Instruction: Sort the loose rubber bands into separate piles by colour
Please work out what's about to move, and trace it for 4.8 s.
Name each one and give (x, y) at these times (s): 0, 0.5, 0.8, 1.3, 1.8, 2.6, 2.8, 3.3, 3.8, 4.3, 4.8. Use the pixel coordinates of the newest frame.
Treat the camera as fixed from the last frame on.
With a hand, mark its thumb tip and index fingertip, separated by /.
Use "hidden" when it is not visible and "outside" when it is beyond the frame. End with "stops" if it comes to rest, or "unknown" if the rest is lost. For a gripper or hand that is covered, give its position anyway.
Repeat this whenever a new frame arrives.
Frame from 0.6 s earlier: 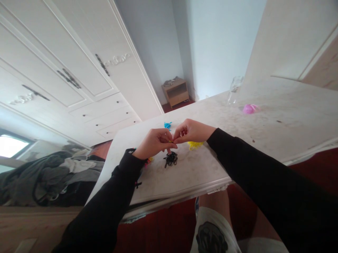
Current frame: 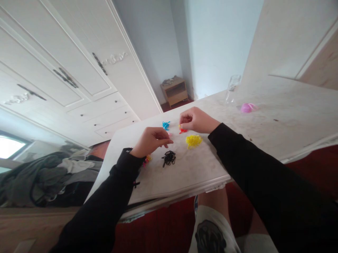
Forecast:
blue rubber band: hidden (161, 125) (162, 128) (171, 132) (172, 131) (157, 122) (157, 124) (161, 130) stops
left hand: (176, 142)/(168, 142) (162, 126)/(161, 125) (165, 127)/(160, 128) (173, 133)/(168, 134) (174, 135)/(170, 134) (158, 125)/(156, 127) (158, 126)/(156, 130) (154, 129)/(154, 131) (145, 150)/(145, 148) (144, 148)/(145, 145) (142, 148)/(144, 145)
right hand: (182, 129)/(182, 130) (196, 131)/(200, 131) (195, 132)/(198, 134) (175, 136)/(176, 133) (173, 132)/(174, 133) (184, 118)/(185, 122) (185, 121)/(185, 124) stops

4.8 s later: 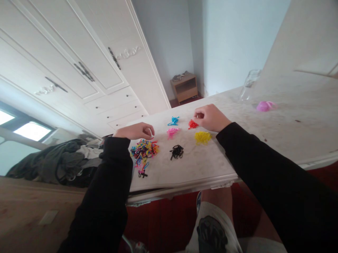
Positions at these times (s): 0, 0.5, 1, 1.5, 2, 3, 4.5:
pink rubber band: hidden hidden (167, 129) (180, 131) (181, 128) (181, 125) (192, 118)
left hand: (151, 140)/(153, 138) (151, 143)/(154, 137) (167, 134)/(164, 128) (182, 137)/(178, 130) (180, 131)/(178, 130) (181, 130)/(176, 131) (175, 127)/(173, 122)
right hand: (195, 120)/(196, 122) (195, 120)/(196, 123) (191, 123)/(192, 126) (182, 133)/(181, 132) (183, 128)/(184, 128) (185, 122)/(188, 124) (195, 117)/(199, 116)

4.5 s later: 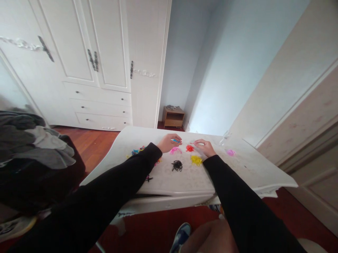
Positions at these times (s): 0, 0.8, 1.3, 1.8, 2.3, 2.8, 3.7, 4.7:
pink rubber band: (191, 144) (193, 146) (187, 147) (176, 151) hidden hidden hidden hidden
left hand: (181, 146)/(181, 142) (183, 141)/(179, 138) (180, 137)/(176, 136) (174, 142)/(173, 141) (178, 143)/(174, 141) (180, 144)/(178, 142) (185, 149)/(181, 142) (182, 143)/(180, 144)
right hand: (194, 144)/(195, 144) (193, 146)/(193, 146) (188, 147)/(188, 146) (178, 151)/(178, 148) (186, 143)/(185, 144) (184, 142)/(184, 145) (183, 146)/(182, 147) (186, 141)/(188, 143)

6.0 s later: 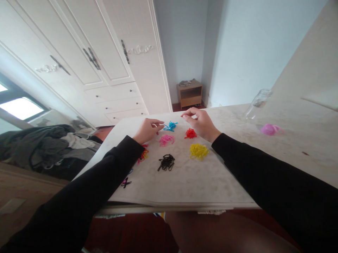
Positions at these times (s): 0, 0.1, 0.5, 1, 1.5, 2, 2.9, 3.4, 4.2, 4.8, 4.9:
blue rubber band: (165, 126) (166, 126) (171, 129) stops
left hand: (165, 126)/(164, 125) (165, 126)/(164, 122) (173, 130)/(169, 126) (176, 132)/(171, 130) (176, 131)/(171, 129) (175, 133)/(173, 131) (173, 132)/(172, 131) (174, 132)/(173, 131) (172, 130)/(169, 131) stops
right hand: (184, 116)/(182, 118) (184, 116)/(182, 118) (174, 130)/(175, 128) (173, 129)/(175, 130) (173, 130)/(175, 130) (175, 130)/(176, 131) (175, 131)/(176, 132) (176, 128)/(177, 130) (172, 132)/(175, 132) stops

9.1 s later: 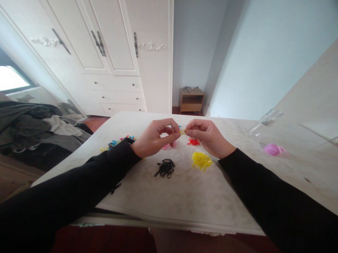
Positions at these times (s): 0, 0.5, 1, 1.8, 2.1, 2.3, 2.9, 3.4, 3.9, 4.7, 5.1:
yellow rubber band: (183, 132) (181, 132) (182, 129) (201, 116) (184, 128) (185, 127) (204, 156) hidden hidden hidden hidden
blue rubber band: (180, 131) (179, 130) (180, 129) (174, 128) (177, 131) (177, 131) (172, 129) (171, 128) hidden hidden hidden
left hand: (182, 135)/(177, 137) (182, 136)/(177, 133) (182, 133)/(178, 131) (175, 127)/(173, 130) (178, 131)/(176, 133) (178, 131)/(175, 133) (174, 129)/(171, 130) (172, 121)/(169, 123) (140, 134)/(136, 135) (129, 144)/(126, 144) (128, 146)/(127, 143)
right hand: (184, 132)/(187, 132) (181, 132)/(184, 132) (182, 129)/(184, 132) (201, 115)/(204, 119) (188, 126)/(191, 130) (189, 125)/(192, 130) (206, 157)/(203, 155) (203, 135)/(203, 137) (209, 133)/(210, 137) (206, 133)/(211, 139) (205, 134)/(209, 139)

